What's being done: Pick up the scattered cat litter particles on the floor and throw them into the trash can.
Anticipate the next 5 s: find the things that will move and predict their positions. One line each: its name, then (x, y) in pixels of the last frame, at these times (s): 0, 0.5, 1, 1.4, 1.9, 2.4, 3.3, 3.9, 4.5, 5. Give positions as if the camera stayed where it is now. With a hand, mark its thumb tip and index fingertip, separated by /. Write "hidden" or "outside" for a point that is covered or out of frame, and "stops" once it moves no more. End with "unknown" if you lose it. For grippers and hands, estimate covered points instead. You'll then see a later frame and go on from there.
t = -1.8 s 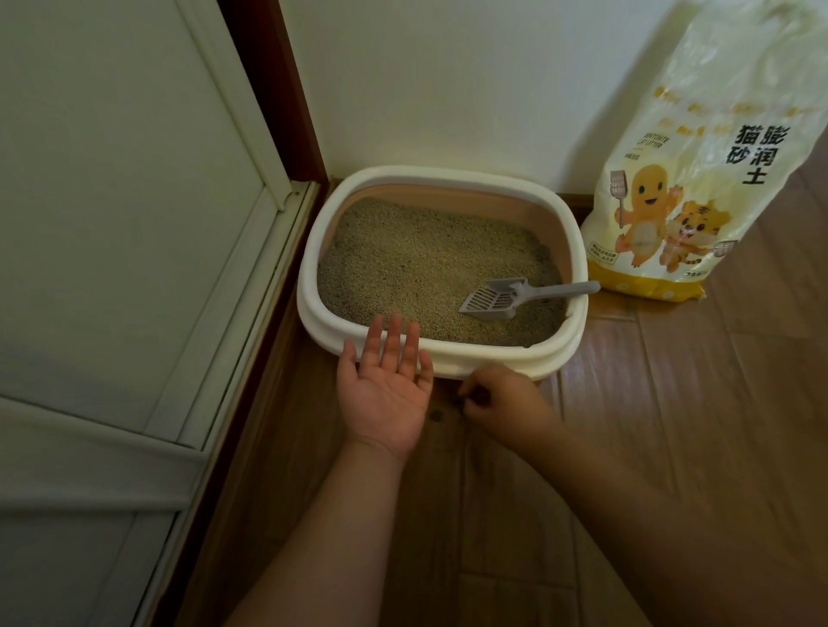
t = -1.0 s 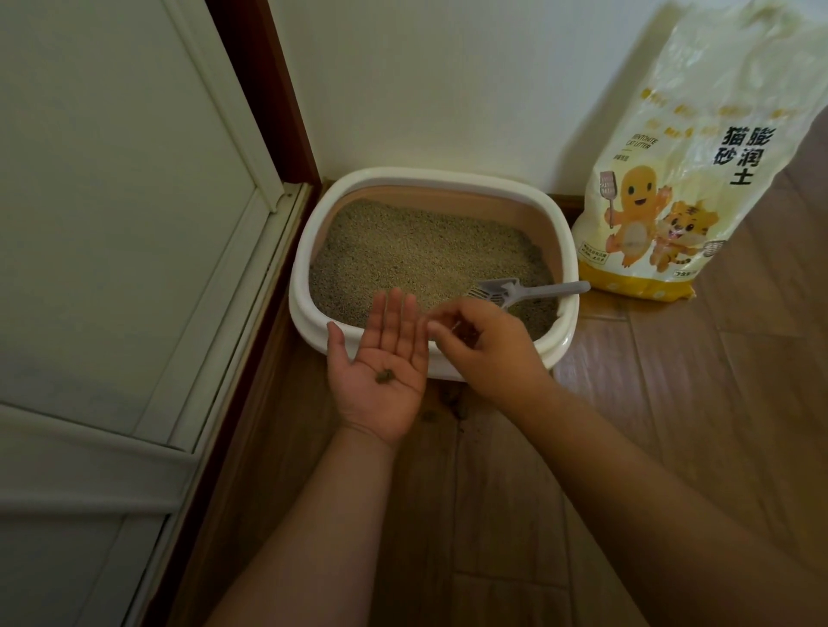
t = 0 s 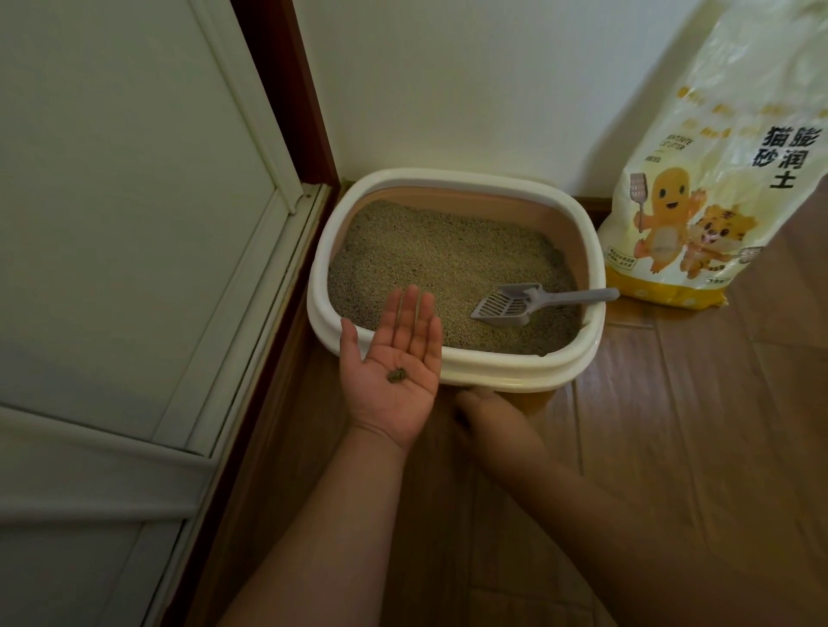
gray-brown cat litter clumps: (396, 375) (417, 369) (406, 358) (405, 362) (396, 360) (414, 361) (405, 362) (448, 341) (555, 299) (670, 116)
left hand: (359, 315)/(410, 298) (378, 313)/(432, 294) (370, 310)/(419, 289) (369, 311)/(419, 293) (365, 311)/(411, 293) (372, 312)/(424, 292) (360, 308)/(414, 288) (402, 286)/(453, 262) (518, 235)/(569, 213) (612, 3)/outside
right hand: (455, 420)/(453, 414) (427, 359)/(419, 344) (459, 378)/(466, 392) (475, 433)/(463, 413) (467, 400)/(467, 386) (431, 367)/(432, 346) (475, 431)/(466, 423) (488, 318)/(493, 295) (666, 219)/(650, 199) outside

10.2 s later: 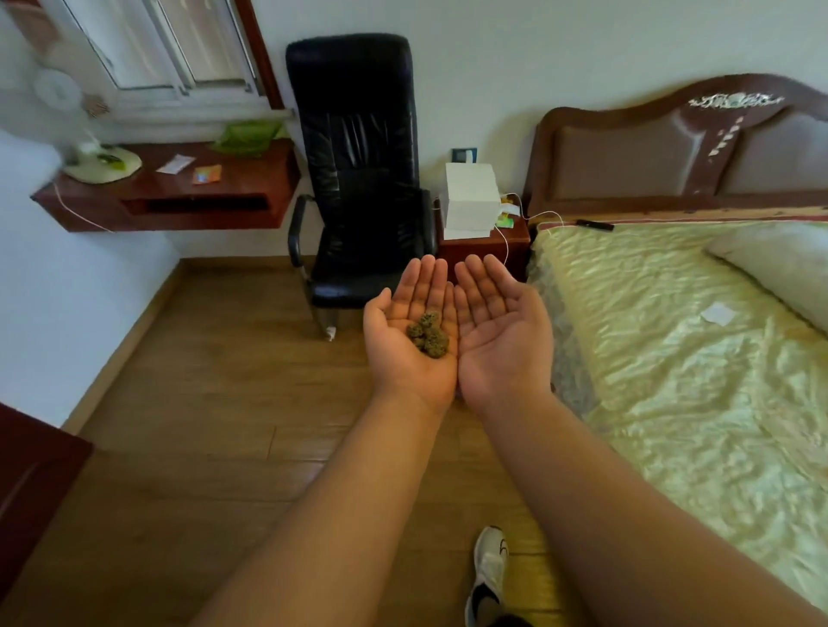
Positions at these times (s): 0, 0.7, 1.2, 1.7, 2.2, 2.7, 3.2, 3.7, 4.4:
gray-brown cat litter clumps: (427, 335) (465, 213) (481, 168) (470, 145) (487, 145) (482, 210) (471, 297) (471, 344) (474, 348)
left hand: (399, 289)/(431, 263) (442, 183)/(462, 164) (463, 146)/(482, 132) (460, 121)/(478, 110) (476, 124)/(490, 114) (473, 194)/(486, 188) (463, 285)/(472, 281) (465, 333)/(470, 331) (474, 342)/(479, 346)
right hand: (504, 283)/(481, 262) (523, 173)/(499, 164) (539, 134)/(524, 126) (514, 119)/(502, 112) (529, 117)/(512, 113) (515, 190)/(501, 187) (494, 278)/(483, 278) (486, 325)/(478, 326) (484, 339)/(479, 340)

